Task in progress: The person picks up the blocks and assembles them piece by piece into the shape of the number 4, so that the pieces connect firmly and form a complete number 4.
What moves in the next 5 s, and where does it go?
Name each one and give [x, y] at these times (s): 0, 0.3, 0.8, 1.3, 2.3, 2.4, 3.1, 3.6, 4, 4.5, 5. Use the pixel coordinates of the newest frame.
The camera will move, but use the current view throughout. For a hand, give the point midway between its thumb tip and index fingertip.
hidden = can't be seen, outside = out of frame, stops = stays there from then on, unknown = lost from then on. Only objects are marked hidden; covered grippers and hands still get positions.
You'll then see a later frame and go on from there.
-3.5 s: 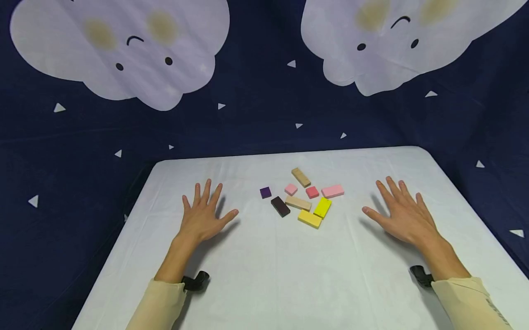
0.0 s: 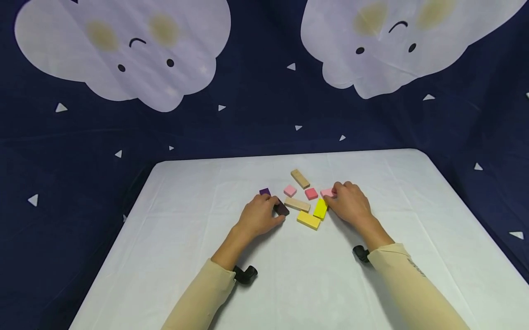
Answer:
dark brown rectangular block: [281, 207] [280, 208] [279, 207] [279, 211] [290, 234] [291, 236] [297, 251] [299, 255] stops
left hand: [281, 211] [282, 211] [280, 210] [281, 214] [292, 238] [293, 240] [298, 254] [300, 258] stops

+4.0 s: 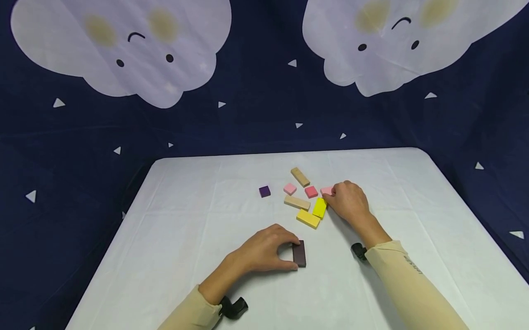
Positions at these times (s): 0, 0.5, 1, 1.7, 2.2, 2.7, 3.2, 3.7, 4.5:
left hand: [300, 257] [301, 259] [300, 259] [297, 247] [281, 224] [267, 201] [267, 192] stops

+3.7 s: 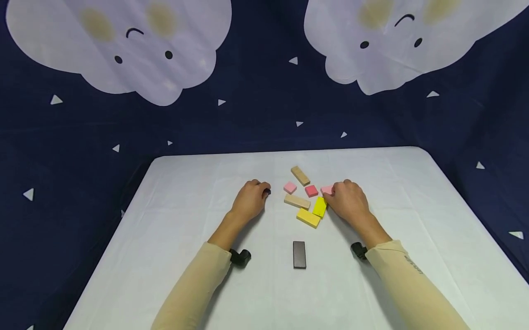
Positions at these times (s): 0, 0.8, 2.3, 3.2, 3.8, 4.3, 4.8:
pink rectangular block: [331, 190] [329, 190] [316, 199] [305, 218] [299, 228] [299, 233] [299, 233]
right hand: [331, 197] [332, 194] [318, 203] [308, 223] [303, 234] [301, 235] [298, 244]

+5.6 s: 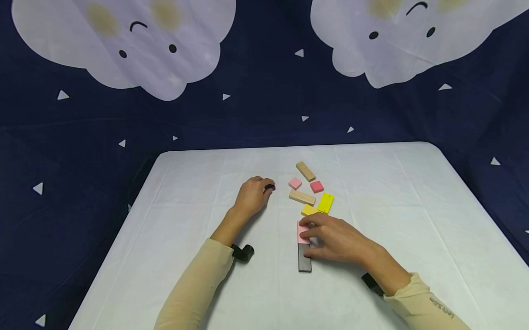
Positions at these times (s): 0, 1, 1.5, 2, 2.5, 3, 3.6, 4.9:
small purple square block: [269, 187] [273, 190] [284, 200] [293, 211] [299, 214] [301, 216] [302, 216] hidden
left hand: [273, 187] [276, 191] [287, 199] [296, 211] [301, 215] [303, 216] [305, 216] [313, 210]

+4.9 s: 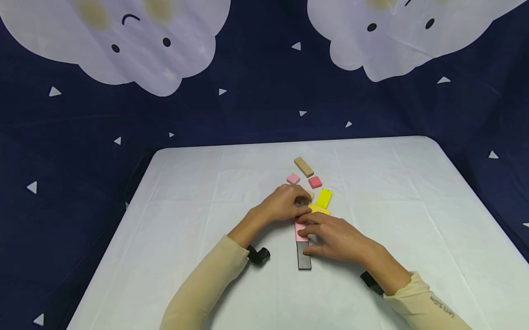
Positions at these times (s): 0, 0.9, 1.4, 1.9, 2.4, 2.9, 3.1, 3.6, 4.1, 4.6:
golden yellow rectangular block: [319, 210] [318, 211] [316, 209] [310, 204] [298, 201] [289, 207] [285, 208] [277, 212] [279, 216] [282, 214]
left hand: [311, 206] [313, 210] [313, 207] [306, 203] [293, 202] [283, 208] [279, 209] [271, 214] [273, 218] [276, 217]

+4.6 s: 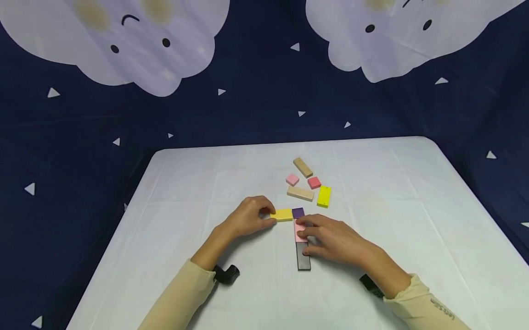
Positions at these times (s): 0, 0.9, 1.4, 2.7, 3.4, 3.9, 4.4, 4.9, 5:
left hand: [276, 218] [297, 221] [296, 222] [302, 232] [304, 233] [304, 234] [303, 235] [302, 240] [302, 240]

